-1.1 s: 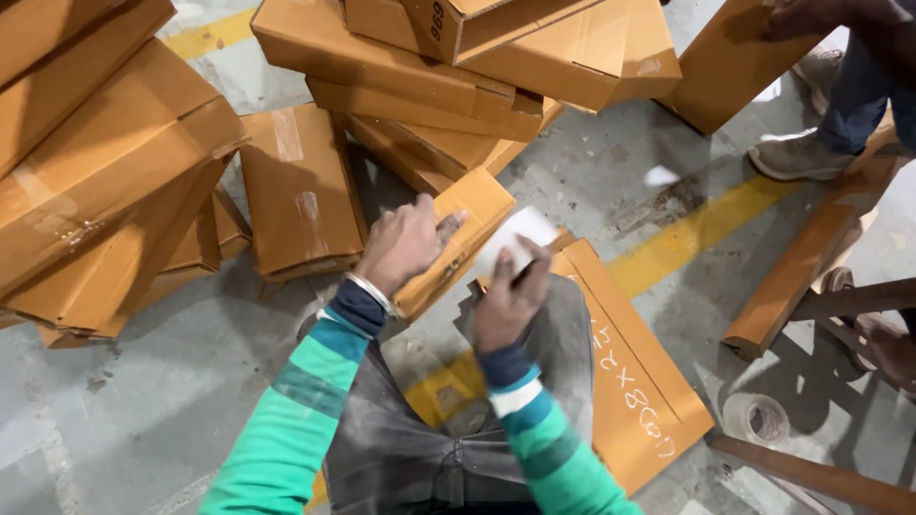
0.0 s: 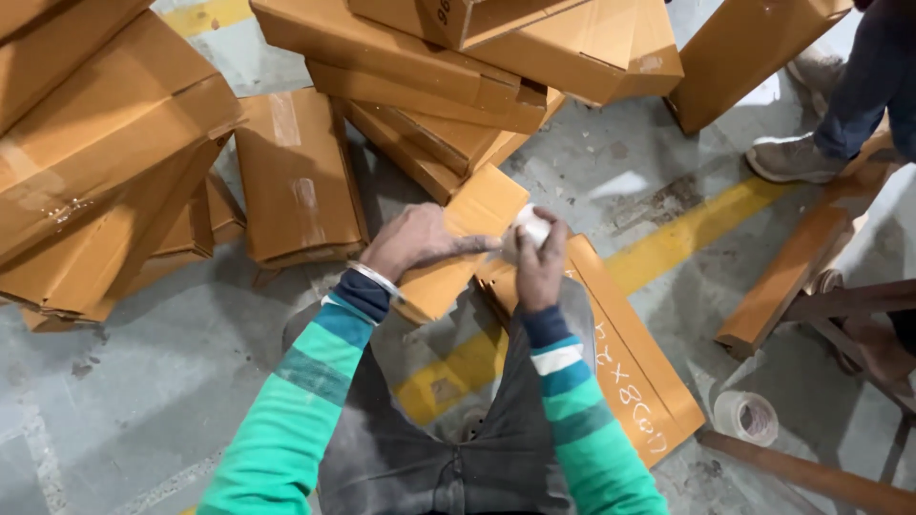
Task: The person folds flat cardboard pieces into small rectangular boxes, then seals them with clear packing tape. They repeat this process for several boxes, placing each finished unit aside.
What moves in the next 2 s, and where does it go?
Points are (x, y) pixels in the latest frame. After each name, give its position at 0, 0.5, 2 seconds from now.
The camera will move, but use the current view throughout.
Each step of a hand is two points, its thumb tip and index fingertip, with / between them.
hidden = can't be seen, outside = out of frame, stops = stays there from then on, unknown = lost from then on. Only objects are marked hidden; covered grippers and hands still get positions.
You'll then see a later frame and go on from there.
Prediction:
small brown cardboard box: (461, 240) (456, 229) (410, 256)
roll of clear packing tape: (531, 227) (582, 229) hidden
left hand: (492, 246)/(448, 235) (478, 233)/(427, 197) (307, 271)/(303, 232)
right hand: (521, 231)/(535, 215) (573, 236)/(584, 212) (429, 272)/(428, 246)

